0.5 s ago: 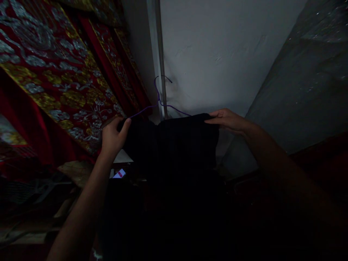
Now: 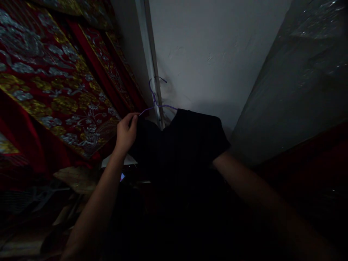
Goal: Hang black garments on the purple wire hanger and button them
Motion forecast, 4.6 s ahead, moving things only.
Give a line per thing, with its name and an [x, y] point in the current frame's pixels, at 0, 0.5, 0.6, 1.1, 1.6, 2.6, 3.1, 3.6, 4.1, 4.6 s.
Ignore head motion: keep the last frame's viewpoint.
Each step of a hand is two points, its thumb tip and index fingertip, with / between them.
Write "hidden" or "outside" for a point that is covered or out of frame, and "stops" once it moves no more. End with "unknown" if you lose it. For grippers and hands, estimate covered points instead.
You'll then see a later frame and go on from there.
purple wire hanger: [161, 116] [158, 116] [158, 115] [158, 112] [130, 125] [142, 193] [175, 107] [156, 115] [156, 114] [160, 114]
black short-sleeved shirt: [177, 163] [171, 163] [171, 164] [173, 159] [164, 165] [166, 208] [159, 160] [152, 169] [156, 167] [157, 169]
left hand: [136, 116]/[141, 115] [128, 126]/[131, 123] [128, 125]/[130, 124] [135, 129]/[140, 124] unknown

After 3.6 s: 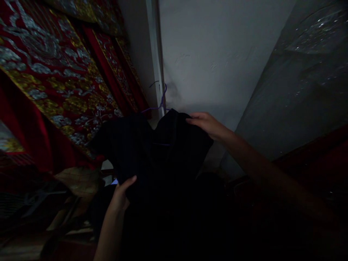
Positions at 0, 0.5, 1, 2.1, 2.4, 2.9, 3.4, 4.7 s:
black short-sleeved shirt: [158, 170] [160, 169] [162, 170] [169, 170] [172, 171] [167, 170] [175, 188] [166, 187]
right hand: [186, 121]/[184, 121] [167, 177]/[167, 176] [177, 172]/[177, 181] [175, 126]/[171, 133] [177, 128]/[175, 136] [172, 152]/[171, 158] [172, 177]/[172, 184] [184, 137]/[184, 139]

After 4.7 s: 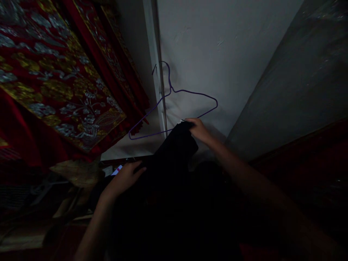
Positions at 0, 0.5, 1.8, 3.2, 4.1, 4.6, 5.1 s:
purple wire hanger: [173, 107] [173, 108] [165, 107] [163, 107] [135, 152] [134, 126] [160, 106]
black short-sleeved shirt: [166, 178] [173, 178] [175, 161] [166, 158] [154, 191] [160, 170] [172, 163]
left hand: [148, 169]/[148, 167] [141, 125]/[143, 119] [123, 122]/[124, 121] unknown
right hand: [185, 127]/[184, 129] [187, 141]/[181, 140] [223, 111]/[202, 119] [205, 109]/[202, 112] [172, 148]/[169, 131] [186, 101]/[181, 108] [218, 108]/[211, 108]

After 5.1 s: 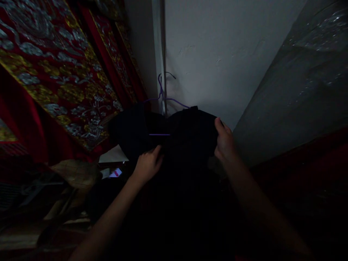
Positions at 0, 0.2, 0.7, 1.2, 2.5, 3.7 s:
black short-sleeved shirt: [171, 167] [172, 168] [168, 165] [169, 164] [184, 158] [167, 197]
left hand: [162, 156]/[164, 147] [162, 162]/[163, 160] [174, 169]/[174, 160] [168, 127]/[157, 110] [172, 137]/[167, 122] [163, 179]/[161, 172]
right hand: [216, 117]/[209, 116] [217, 120]/[215, 118] [170, 172]/[171, 170] [166, 170]/[166, 173] unknown

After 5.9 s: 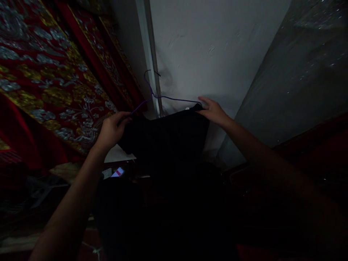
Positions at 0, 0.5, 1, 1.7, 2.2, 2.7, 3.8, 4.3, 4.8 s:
purple wire hanger: [158, 109] [157, 105] [153, 106] [137, 110] [125, 152] [171, 107] [163, 109] stops
black short-sleeved shirt: [169, 159] [176, 153] [172, 154] [164, 153] [141, 194] [161, 155] [154, 161] [150, 162] [167, 160]
left hand: [128, 120]/[132, 115] [125, 113]/[128, 108] [126, 109]/[126, 111] [123, 110]/[122, 109] [136, 117]/[148, 116] [123, 148]/[135, 148] [157, 184]/[157, 180] [125, 173]/[119, 172] [164, 176]/[165, 177]

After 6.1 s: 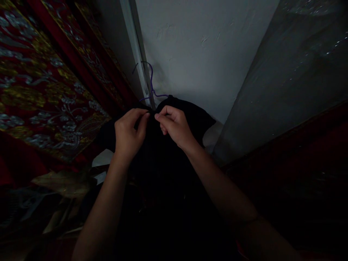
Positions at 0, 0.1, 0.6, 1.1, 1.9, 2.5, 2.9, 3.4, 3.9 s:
black short-sleeved shirt: [155, 163] [154, 163] [153, 163] [153, 158] [160, 198] [171, 185] [173, 180] [162, 181] [153, 172]
left hand: [149, 114]/[151, 115] [147, 116]/[150, 117] [142, 113]/[144, 116] [102, 152]/[102, 154] [152, 164]/[153, 160] [153, 172]/[157, 170] [158, 180]/[160, 166] [134, 170]/[138, 164] [116, 162]/[120, 160]
right hand: [151, 113]/[159, 120] [149, 117]/[157, 124] [149, 122]/[152, 127] [157, 161]/[161, 166] [151, 176]/[148, 174] [163, 143]/[164, 144] [153, 130]/[161, 142] [169, 113]/[163, 128] [166, 112]/[167, 121]

